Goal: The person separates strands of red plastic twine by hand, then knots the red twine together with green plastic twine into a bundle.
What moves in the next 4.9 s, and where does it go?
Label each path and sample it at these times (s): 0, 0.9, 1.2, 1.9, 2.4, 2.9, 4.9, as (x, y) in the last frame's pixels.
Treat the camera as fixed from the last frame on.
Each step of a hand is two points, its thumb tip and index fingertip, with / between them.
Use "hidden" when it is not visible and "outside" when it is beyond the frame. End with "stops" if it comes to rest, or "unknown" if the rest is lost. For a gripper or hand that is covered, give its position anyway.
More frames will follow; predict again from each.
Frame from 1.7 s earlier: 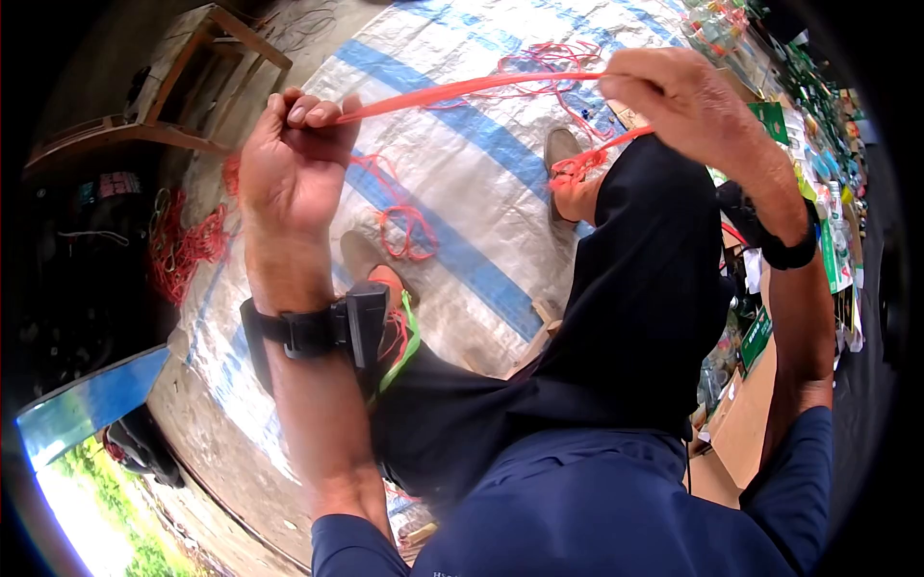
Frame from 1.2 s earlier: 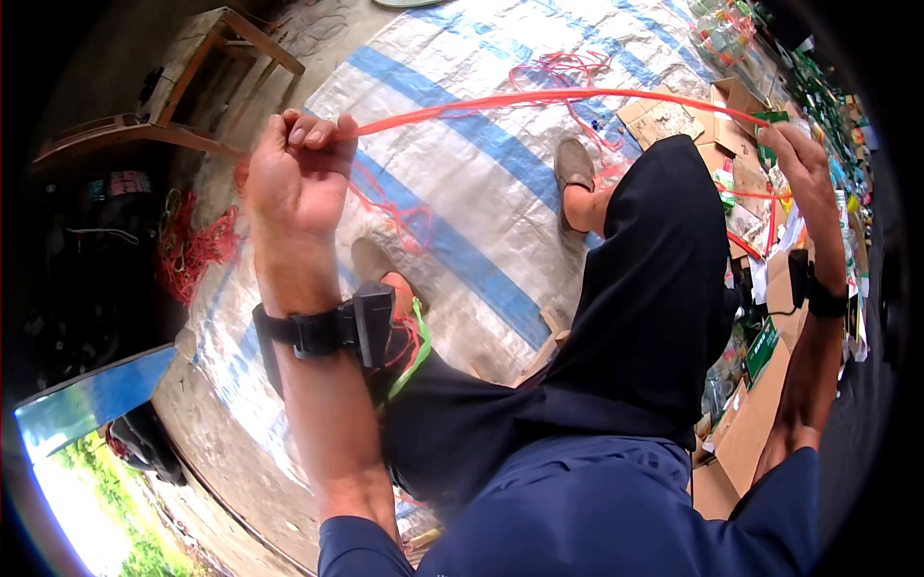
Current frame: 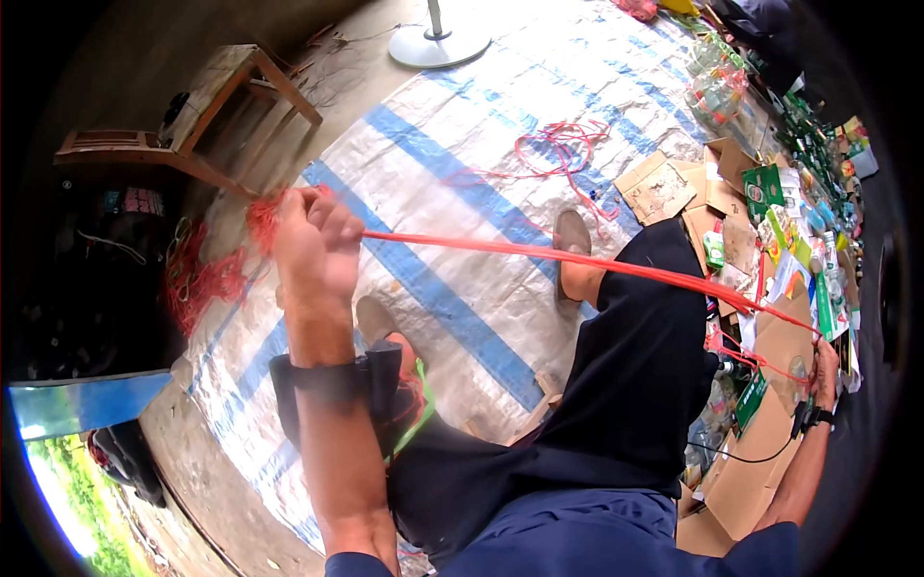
bundle of red plastic twine: (592, 261) (590, 307) (585, 309) (600, 324) (592, 312) (556, 229) hidden
left hand: (293, 183)/(312, 189) (302, 173)/(319, 173) (311, 168)/(324, 171) (347, 150)/(361, 160) (398, 144)/(415, 160) (418, 148)/(438, 168) unknown
right hand: (823, 333)/(816, 339) (805, 395)/(803, 400) (799, 405)/(798, 413) (769, 323)/(764, 318) (626, 223)/(621, 222) (593, 216)/(589, 212) unknown

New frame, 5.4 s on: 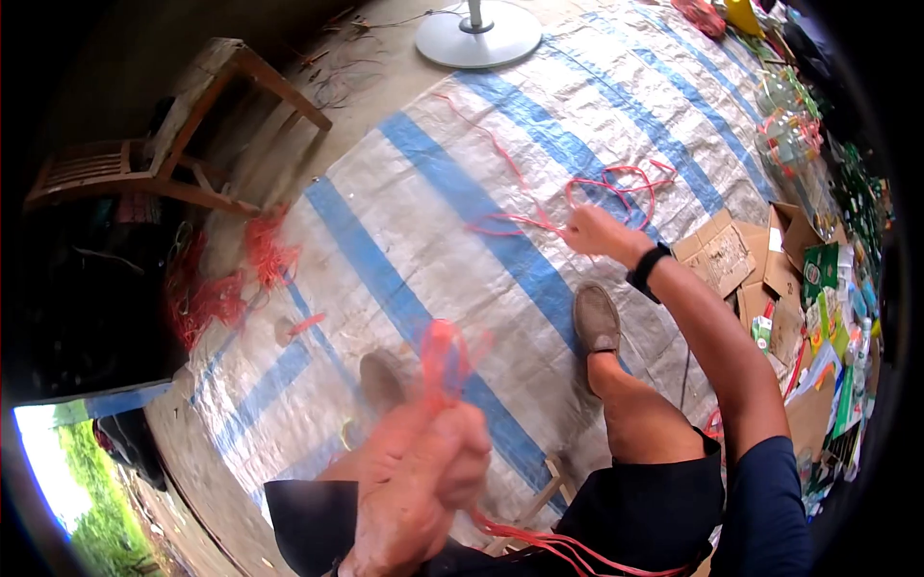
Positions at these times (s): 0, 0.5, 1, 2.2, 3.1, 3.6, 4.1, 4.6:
bundle of red plastic twine: (527, 537) (443, 575) (442, 555) (551, 575) outside outside outside outside
single red plastic twine strand: (592, 202) (508, 229) (564, 199) (621, 255) hidden outside outside outside
left hand: (440, 408)/(476, 438) (425, 438)/(463, 459) (405, 438)/(437, 454) (425, 425)/(459, 452) (609, 540)/(627, 536) (608, 550)/(607, 558) (593, 557)/(582, 572) (599, 566)/(589, 576)
right hand: (568, 227)/(578, 230) (466, 203)/(472, 202) (507, 216)/(504, 220) (574, 305)/(577, 304) (681, 534)/(687, 534) (749, 484)/(754, 489) (796, 428)/(800, 417) (797, 472)/(796, 463)

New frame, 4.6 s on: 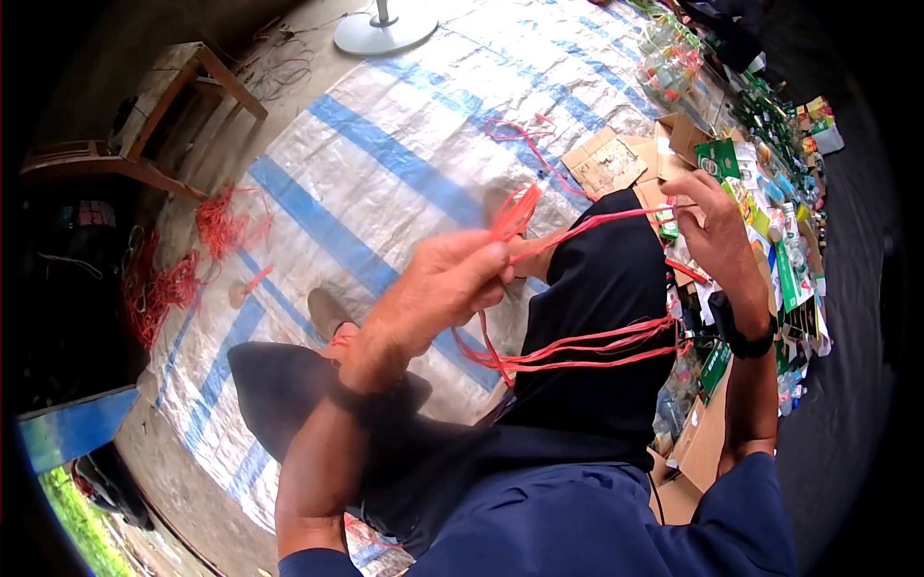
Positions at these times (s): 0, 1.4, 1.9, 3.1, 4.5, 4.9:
single red plastic twine strand: (614, 216) (552, 254) (581, 200) (573, 215) (532, 193) (529, 195)
left hand: (507, 239)/(512, 271) (522, 257)/(531, 281) (508, 242)/(526, 277) (522, 251)/(531, 281) (535, 264)/(536, 280) (538, 268)/(553, 261)
right hand: (686, 202)/(673, 186) (581, 260)/(577, 252) (622, 207)/(618, 208) (617, 222)/(605, 232) (576, 245)/(549, 219) (581, 245)/(551, 195)

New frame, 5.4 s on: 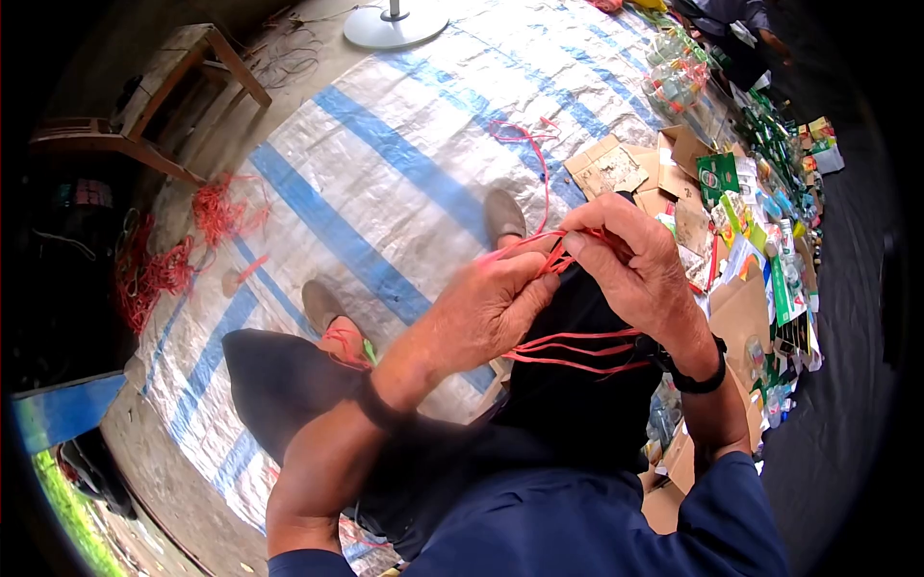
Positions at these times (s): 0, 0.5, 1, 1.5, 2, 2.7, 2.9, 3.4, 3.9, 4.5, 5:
bundle of red plastic twine: (546, 348) (545, 350) (537, 357) (534, 366) (533, 367) (529, 363) (527, 364) (531, 367) (525, 360) (529, 356) (542, 354)
left hand: (556, 283)/(552, 285) (554, 289)/(543, 294) (553, 278)/(560, 295) (558, 273)/(568, 287) (549, 241)/(564, 281) (535, 236)/(549, 268) (533, 232)/(546, 267) (532, 236)/(546, 290) (527, 230)/(539, 274) (535, 239)/(544, 252) (548, 255)/(543, 265)
right hand: (582, 238)/(576, 230) (572, 246)/(570, 235) (604, 276)/(593, 261) (593, 321)/(591, 296) (579, 315)/(573, 310) (557, 317)/(559, 316) (564, 302)/(561, 305) (565, 264)/(556, 258) (561, 256)/(557, 245) (569, 262)/(558, 258) (570, 254)/(544, 237)

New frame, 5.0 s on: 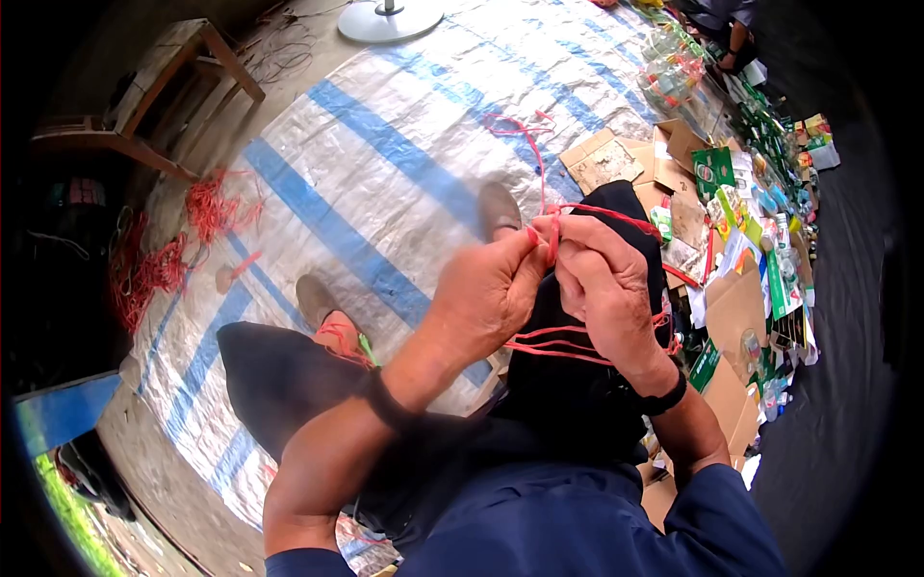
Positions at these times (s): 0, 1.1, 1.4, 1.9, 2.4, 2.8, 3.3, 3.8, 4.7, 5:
bundle of red plastic twine: (541, 343) (554, 347) (557, 343) (559, 341) (577, 338) (589, 332) (584, 333) (574, 329) (523, 307) (546, 233)
single red plastic twine strand: (543, 179) (546, 188) (546, 184) (547, 184) (555, 180) (557, 181) (555, 165) (555, 156) (519, 118) (454, 136)
left hand: (546, 243)/(542, 254) (558, 292)/(566, 284) (561, 290)/(561, 288) (560, 288)/(554, 290) (563, 289)/(564, 297) (563, 291)/(565, 297) (556, 293)/(558, 301) (548, 249)/(553, 266) (387, 119)/(428, 130) (292, 116)/(326, 107)
right hand: (569, 241)/(543, 224) (573, 254)/(581, 257) (586, 251)/(592, 248) (599, 233)/(601, 233) (630, 199)/(633, 199) (665, 172)/(666, 173) (649, 168)/(651, 171) (642, 152)/(650, 156) (576, 351)/(572, 324) (671, 269)/(667, 277)

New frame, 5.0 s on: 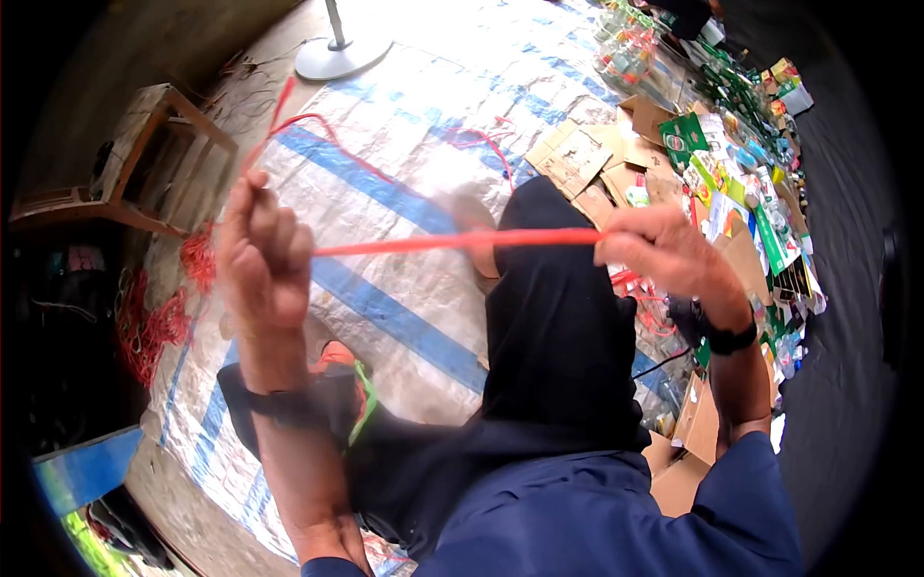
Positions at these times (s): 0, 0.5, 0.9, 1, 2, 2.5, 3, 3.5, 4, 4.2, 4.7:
bundle of red plastic twine: (462, 241) (530, 198) (534, 215) (525, 212) (445, 266) (482, 166) (524, 164) (532, 162) (515, 83) (502, 106) (442, 211)
single red plastic twine strand: (375, 170) (418, 185) (437, 185) (446, 184) (477, 127) (523, 85) (569, 92) (586, 84) (552, 21) (567, 51) (404, 169)
left hand: (238, 183)/(261, 172) (236, 173)/(261, 164) (270, 156)/(302, 144) (284, 149)/(321, 137) unknown
right hand: (611, 248)/(613, 256) (679, 186)/(681, 206) (663, 244)/(659, 245) (654, 253)/(651, 245) (470, 201)/(470, 201) (602, 158)/(600, 164) (650, 152)/(649, 165) (644, 125)/(633, 134) (685, 67)/(669, 66) (658, 97)/(644, 102) (632, 167)/(631, 168)

